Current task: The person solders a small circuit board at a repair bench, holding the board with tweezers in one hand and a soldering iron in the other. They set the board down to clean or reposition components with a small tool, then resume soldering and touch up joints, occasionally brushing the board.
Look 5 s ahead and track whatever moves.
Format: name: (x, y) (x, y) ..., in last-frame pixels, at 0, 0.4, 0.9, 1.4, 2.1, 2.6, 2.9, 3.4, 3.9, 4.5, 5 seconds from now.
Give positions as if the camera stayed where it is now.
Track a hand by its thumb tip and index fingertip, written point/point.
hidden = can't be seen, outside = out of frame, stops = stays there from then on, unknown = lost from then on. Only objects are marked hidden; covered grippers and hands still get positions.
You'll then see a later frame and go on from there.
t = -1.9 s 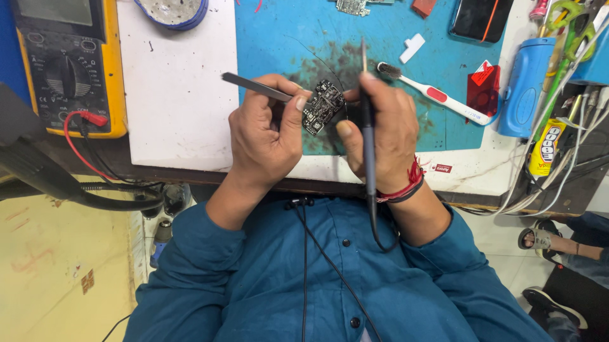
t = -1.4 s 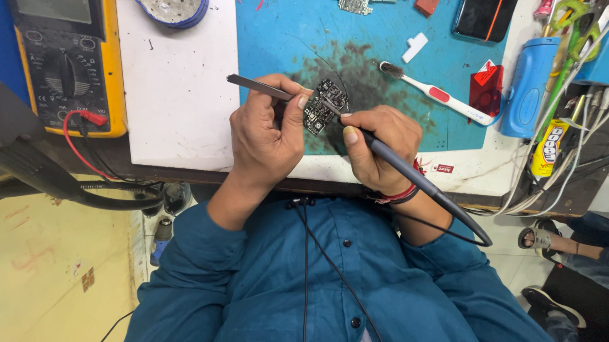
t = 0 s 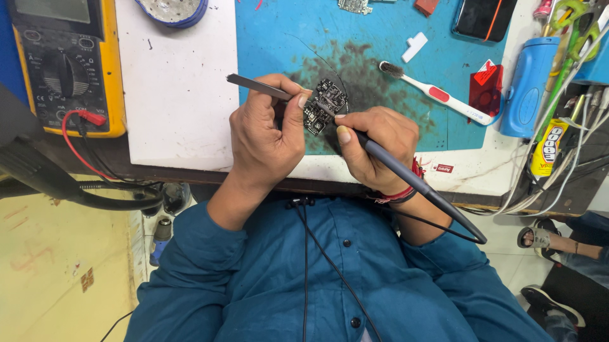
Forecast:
metal tweezers: (265, 89) (262, 89) (263, 88) (262, 90) (260, 90) (260, 89) (260, 89) (259, 89) (259, 88) (259, 88) (259, 131)
left hand: (300, 93)/(295, 85) (299, 92)/(292, 86) (299, 92)/(293, 85) (300, 93)/(292, 84) (296, 94)/(291, 86) (296, 93)/(289, 86) (296, 92)/(288, 85) (296, 92)/(288, 85) (296, 92)/(288, 85) (295, 92)/(287, 86) (281, 122)/(272, 115)
right hand: (339, 125)/(343, 119) (338, 127)/(343, 121) (338, 127)/(342, 122) (336, 129)/(342, 122) (337, 127)/(342, 121) (337, 127)/(342, 121) (335, 129)/(341, 123) (338, 126)/(342, 121) (338, 128)/(343, 120) (337, 128)/(341, 123) (346, 115)/(349, 98)

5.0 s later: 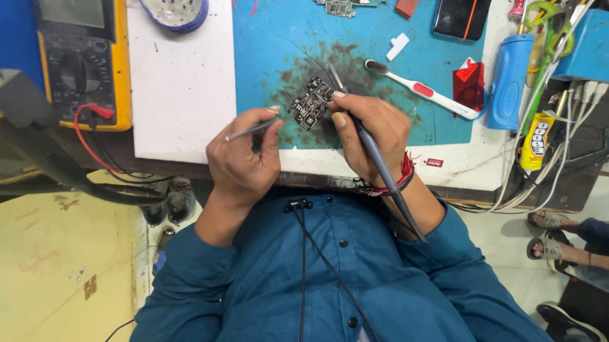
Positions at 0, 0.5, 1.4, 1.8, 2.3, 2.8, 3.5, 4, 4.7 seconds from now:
metal tweezers: (255, 128) (144, 73) (116, 23) (100, 27) (190, 80) (251, 103) (259, 103) stops
grey soldering iron: (371, 148) (360, 142) (355, 147) (364, 149) (408, 133) (385, 147) (379, 148) stops
left hand: (276, 121)/(267, 114) (188, 50)/(175, 34) (161, 2)/(162, 5) (153, 2)/(158, 15) (239, 72)/(235, 69) (292, 98)/(286, 95) stops
right hand: (337, 113)/(339, 96) (329, 113)/(336, 92) (322, 124)/(330, 100) (331, 124)/(340, 97) (371, 114)/(369, 98) (342, 121)/(342, 116) (333, 122)/(337, 115) stops

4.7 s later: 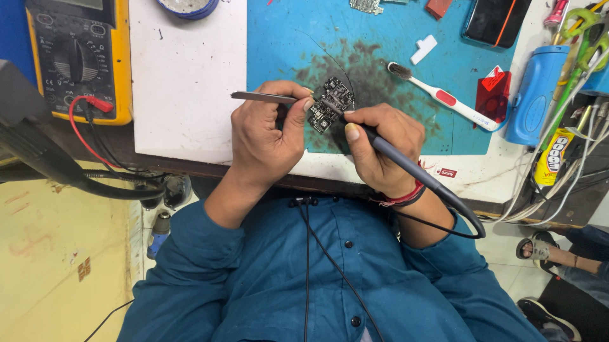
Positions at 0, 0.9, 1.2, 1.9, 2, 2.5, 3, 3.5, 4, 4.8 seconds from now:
grey soldering iron: (394, 155) (392, 156) (391, 156) (379, 146) (389, 152) (384, 161) stops
right hand: (349, 122)/(351, 116) (347, 125)/(350, 119) (349, 124)/(351, 120) (356, 113)/(379, 87) (351, 119)/(364, 100) (346, 129)/(353, 124) (345, 129)/(352, 123) (345, 130)/(351, 124) stops

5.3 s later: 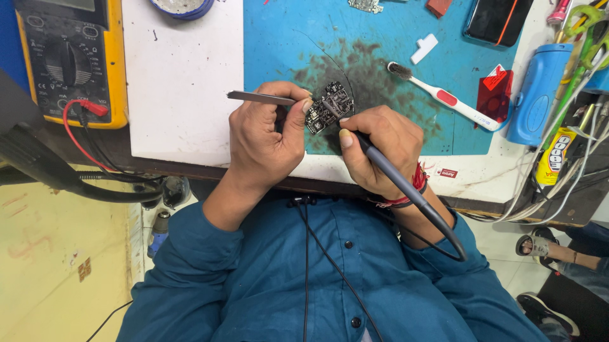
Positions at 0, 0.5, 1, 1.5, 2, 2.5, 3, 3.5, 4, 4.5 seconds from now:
grey soldering iron: (382, 162) (379, 163) (379, 165) (380, 163) (380, 163) (374, 158) (350, 132) (351, 131) (396, 153) (398, 168)
left hand: (308, 98)/(303, 96) (307, 97)/(302, 95) (308, 98)/(303, 96) (307, 99)/(302, 98) (307, 99)/(302, 98) (298, 92)/(292, 86) (306, 100)/(301, 96) (300, 95)/(294, 92) (311, 101)/(304, 98) (311, 102)/(304, 99)
right hand: (344, 129)/(350, 122) (342, 129)/(348, 122) (341, 133)/(348, 127) (344, 131)/(349, 124) (344, 130)/(350, 123) (346, 120)/(347, 106) (323, 129)/(333, 91) (336, 118)/(333, 90) (364, 122)/(372, 112) (362, 134)/(366, 127)

